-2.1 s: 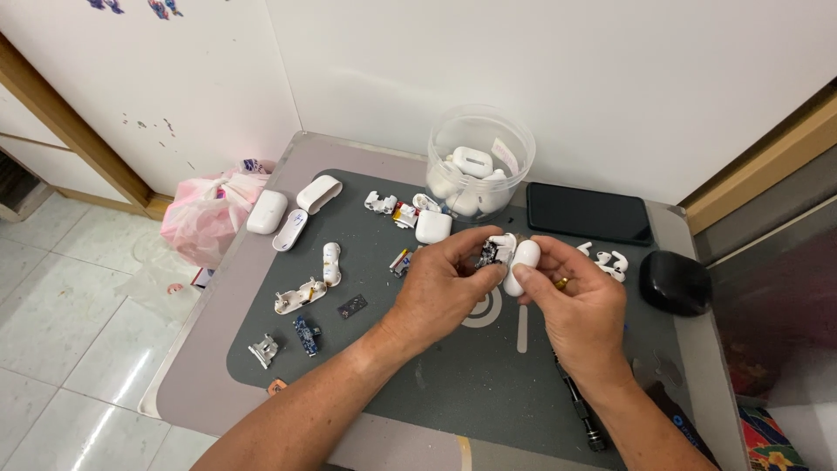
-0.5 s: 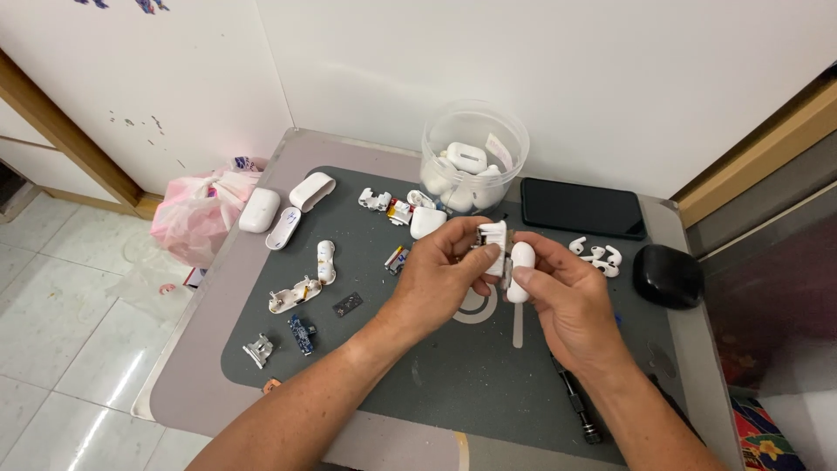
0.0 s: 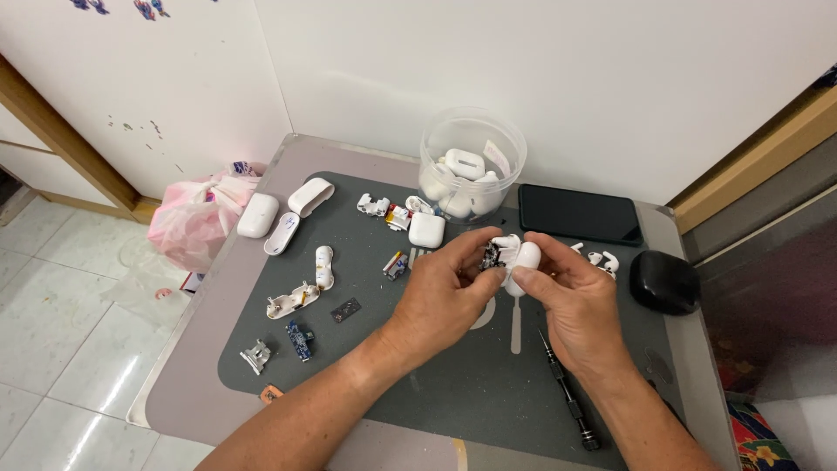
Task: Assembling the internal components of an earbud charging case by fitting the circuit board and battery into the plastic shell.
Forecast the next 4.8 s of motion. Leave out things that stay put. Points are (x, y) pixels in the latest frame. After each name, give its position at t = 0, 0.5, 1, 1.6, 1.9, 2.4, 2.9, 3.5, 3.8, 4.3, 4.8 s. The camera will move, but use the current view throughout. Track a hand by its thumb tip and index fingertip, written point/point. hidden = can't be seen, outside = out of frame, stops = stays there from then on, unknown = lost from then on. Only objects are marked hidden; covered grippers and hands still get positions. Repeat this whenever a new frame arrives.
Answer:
right hand: (517, 275)/(532, 234) (517, 274)/(537, 232) (518, 277)/(530, 235) (517, 273)/(531, 237) (519, 271)/(531, 241) (521, 270)/(537, 241) stops

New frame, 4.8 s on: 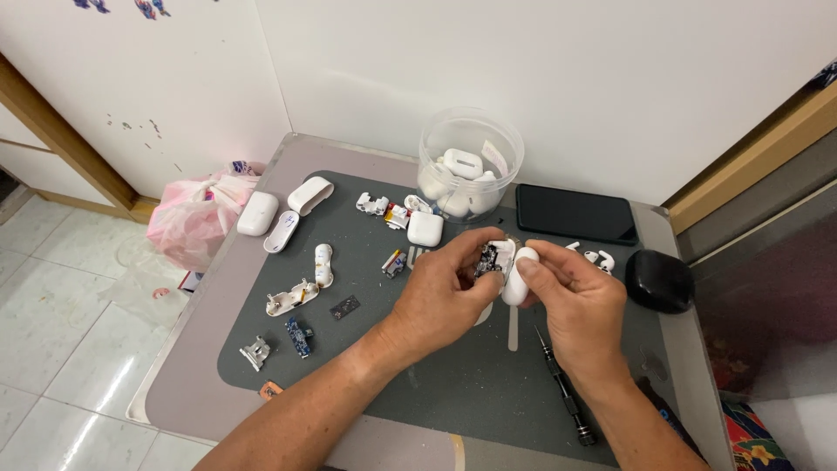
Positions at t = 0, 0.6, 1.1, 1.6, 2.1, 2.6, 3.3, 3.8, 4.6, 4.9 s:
left hand: (494, 277)/(497, 236) (496, 277)/(498, 237) (494, 278)/(497, 240) (496, 278)/(500, 241) (498, 282)/(503, 246) (500, 278)/(502, 239) (497, 281)/(498, 239) (495, 272)/(502, 235) (505, 276)/(510, 250) (504, 275)/(511, 251)
right hand: (522, 263)/(531, 243) (523, 262)/(532, 243) (519, 264)/(528, 244) (522, 265)/(530, 244) (522, 264)/(530, 243) (527, 261)/(533, 240) (514, 268)/(529, 244) (517, 270)/(527, 239) (530, 268)/(514, 247) (531, 266)/(509, 249)

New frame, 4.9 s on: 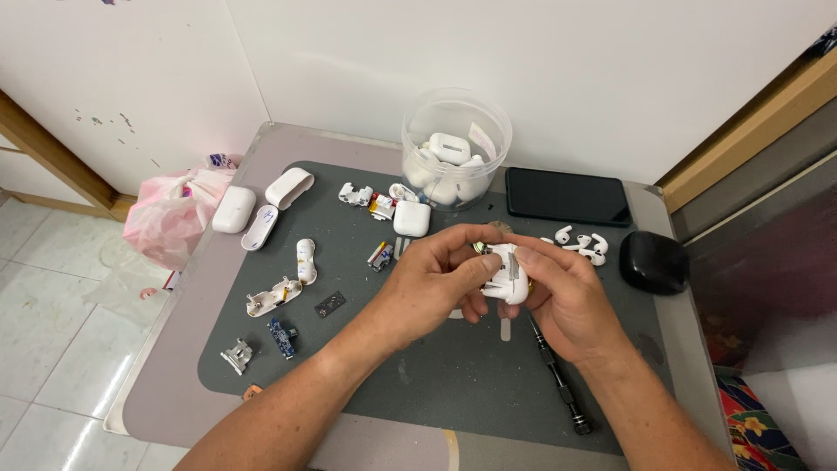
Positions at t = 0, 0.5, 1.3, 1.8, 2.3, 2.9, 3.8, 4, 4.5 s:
white earbud charging case assembly with circuit board: (505, 271) (501, 260) (500, 253) (495, 264) (491, 261) (489, 261) (489, 256) (491, 258) (511, 251)
left hand: (493, 266)/(500, 239) (497, 273)/(488, 225) (494, 275)/(489, 226) (491, 271)/(492, 237) (489, 273)/(485, 233) (503, 284)/(491, 233) (493, 272)/(477, 249) (488, 278)/(474, 252) (522, 296)/(498, 232)
right hand: (521, 254)/(498, 236) (519, 252)/(509, 226) (511, 259)/(515, 220) (506, 258)/(504, 236) (504, 263)/(509, 246) (512, 273)/(502, 252) (501, 266)/(496, 233) (500, 267)/(498, 232) (533, 254)/(525, 221)

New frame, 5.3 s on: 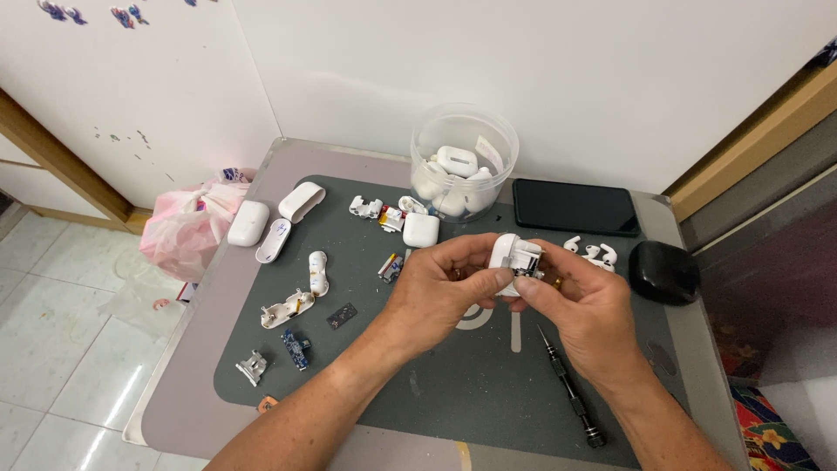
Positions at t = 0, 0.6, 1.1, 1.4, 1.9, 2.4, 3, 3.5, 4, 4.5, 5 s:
left hand: (514, 276)/(508, 242) (507, 284)/(503, 266) (509, 294)/(506, 282) (508, 289)/(505, 276) (507, 291)/(508, 275) (510, 293)/(513, 272) (505, 291)/(506, 277) (508, 284)/(508, 274) (501, 272)/(508, 248) (507, 270)/(522, 267) (494, 265)/(496, 223)
right hand: (520, 286)/(526, 244) (516, 290)/(516, 245) (521, 290)/(518, 251) (515, 294)/(518, 250) (515, 299)/(520, 254) (513, 296)/(520, 254) (511, 298)/(521, 256) (516, 287)/(516, 253) (516, 280)/(516, 240) (531, 273)/(528, 241) (533, 268)/(528, 244)

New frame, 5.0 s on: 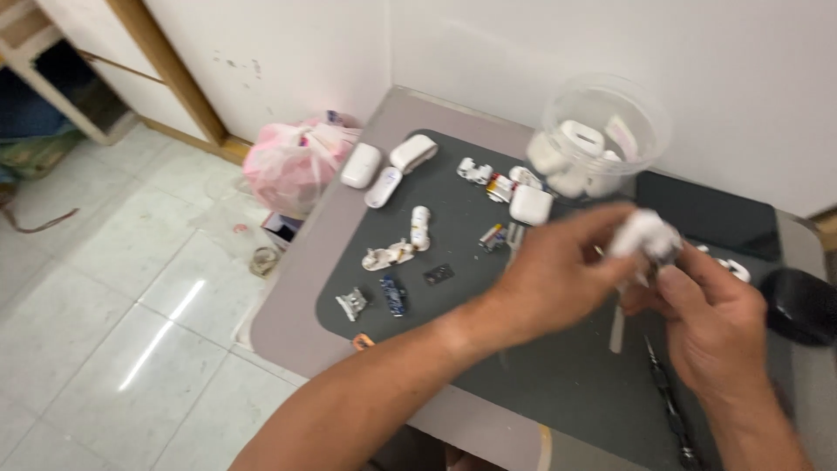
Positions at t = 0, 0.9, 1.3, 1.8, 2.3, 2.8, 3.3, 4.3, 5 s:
white earbud charging case assembly with circuit board: (643, 243) (626, 252) (616, 224) (649, 255) (661, 254) (654, 255) (644, 258) (646, 259) (640, 267)
small gray metal hinge piece: hidden hidden (589, 279) (589, 279) (614, 260) (647, 236) (632, 229) (654, 240) (645, 237)
left hand: (641, 257)/(648, 212) (641, 245)/(625, 241) (612, 234)/(600, 193) (661, 282)/(654, 250) (571, 266)/(576, 243) (625, 257)/(629, 222) (608, 242)/(614, 210) (621, 255)/(634, 217) (613, 252)/(617, 224)
right hand: (663, 271)/(658, 244) (660, 267)/(645, 240) (646, 269)/(648, 248) (670, 263)/(672, 223) (676, 269)/(680, 217) (668, 275)/(671, 221) (655, 274)/(658, 225) (665, 273)/(663, 224) (655, 276)/(649, 234)

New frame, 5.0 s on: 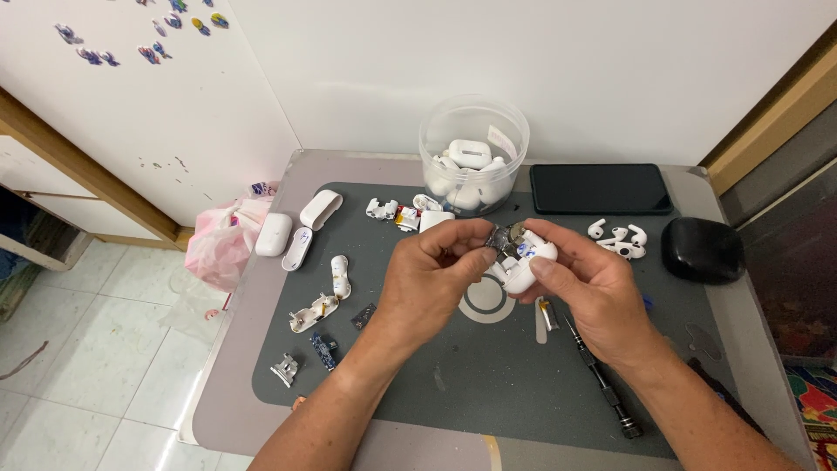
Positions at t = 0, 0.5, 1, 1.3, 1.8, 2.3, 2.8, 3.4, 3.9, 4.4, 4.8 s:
white earbud charging case assembly with circuit board: (527, 260) (542, 259) (538, 250) (534, 250) (538, 251) (529, 262) (531, 261) (528, 262) (524, 265) (625, 187) (601, 200)
small gray metal hinge piece: (498, 239) (494, 234) (489, 228) (486, 225) hidden hidden hidden (521, 255) (520, 259) hidden hidden
left hand: (489, 257)/(489, 230) (450, 285)/(462, 274) (453, 288)/(465, 273) (465, 239)/(478, 218) (513, 259)/(527, 250) (509, 262)/(518, 260) (504, 263)/(513, 251) (503, 257)/(504, 243) (507, 266)/(505, 250) (432, 207)/(442, 201) (524, 329)/(558, 310)
right hand: (537, 266)/(530, 227) (556, 253)/(545, 219) (551, 270)/(543, 218) (544, 267)/(541, 223) (540, 271)/(536, 223) (533, 275)/(528, 236) (534, 276)/(532, 233) (535, 273)/(532, 232) (529, 276)/(523, 234) (638, 203)/(631, 178) (609, 212)/(606, 192)

